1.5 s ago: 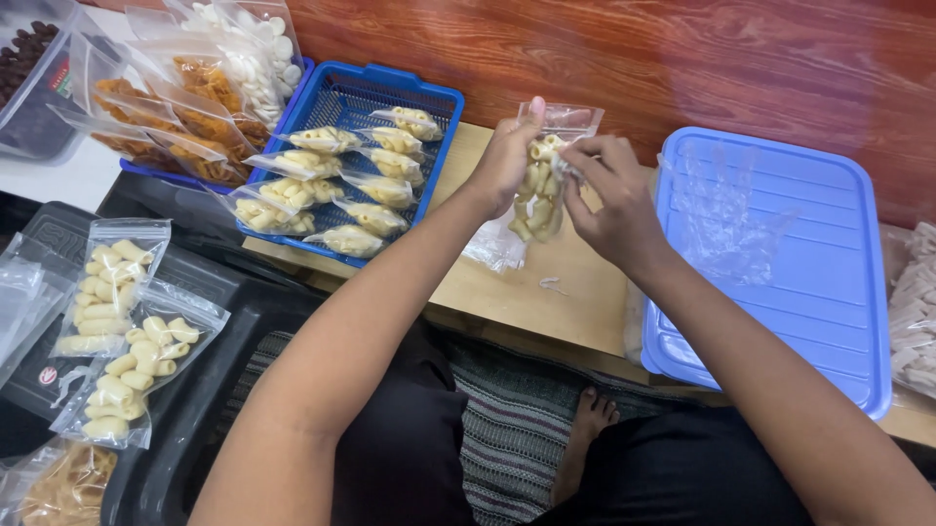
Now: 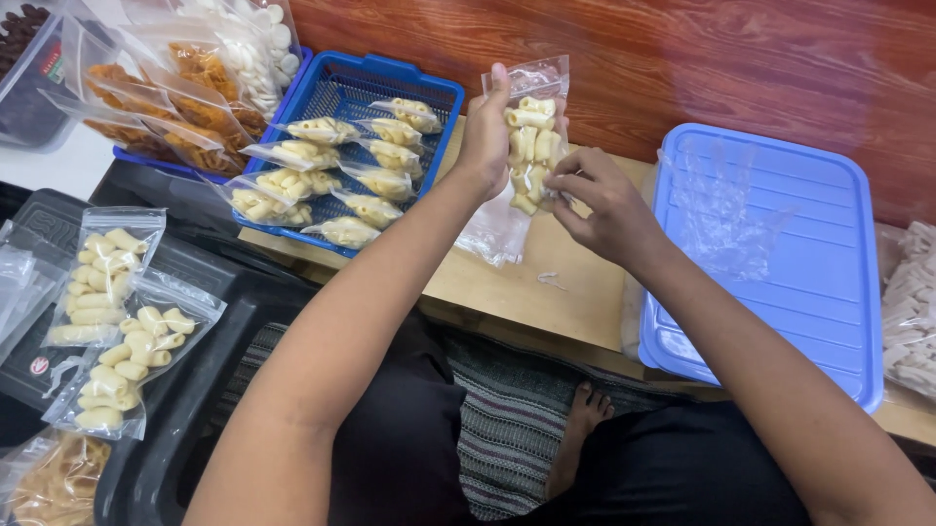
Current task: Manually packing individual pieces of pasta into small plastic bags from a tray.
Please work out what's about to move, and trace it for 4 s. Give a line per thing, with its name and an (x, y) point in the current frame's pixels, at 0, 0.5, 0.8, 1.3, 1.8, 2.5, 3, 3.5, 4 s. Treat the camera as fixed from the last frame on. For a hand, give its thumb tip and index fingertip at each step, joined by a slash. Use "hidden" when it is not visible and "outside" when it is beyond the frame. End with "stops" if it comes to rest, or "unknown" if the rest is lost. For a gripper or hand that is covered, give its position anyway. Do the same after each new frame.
clear zip bag of pale pasta tubes: (531, 142) (553, 195) (561, 195) (561, 202) (558, 199) (553, 210) (550, 224) (557, 190) (542, 168)
small crumpled white tissue: (553, 193) (590, 156) (592, 156) (596, 149) (615, 153) (602, 155) (582, 172) (563, 203) (523, 239)
left hand: (498, 60)/(555, 99) (574, 117)/(594, 167) (582, 106)/(582, 163) (569, 92)/(577, 161) (559, 87)/(625, 133) (576, 97)/(601, 177) (571, 103)/(603, 141) (549, 97)/(580, 126) (527, 94)/(511, 131)
right hand: (551, 193)/(547, 187) (572, 155)/(571, 146) (576, 149)/(575, 142) (589, 145)/(583, 144) (609, 154)/(610, 153) (588, 151)/(583, 145) (567, 172)/(560, 155) (543, 197)/(536, 187) (521, 233)/(518, 231)

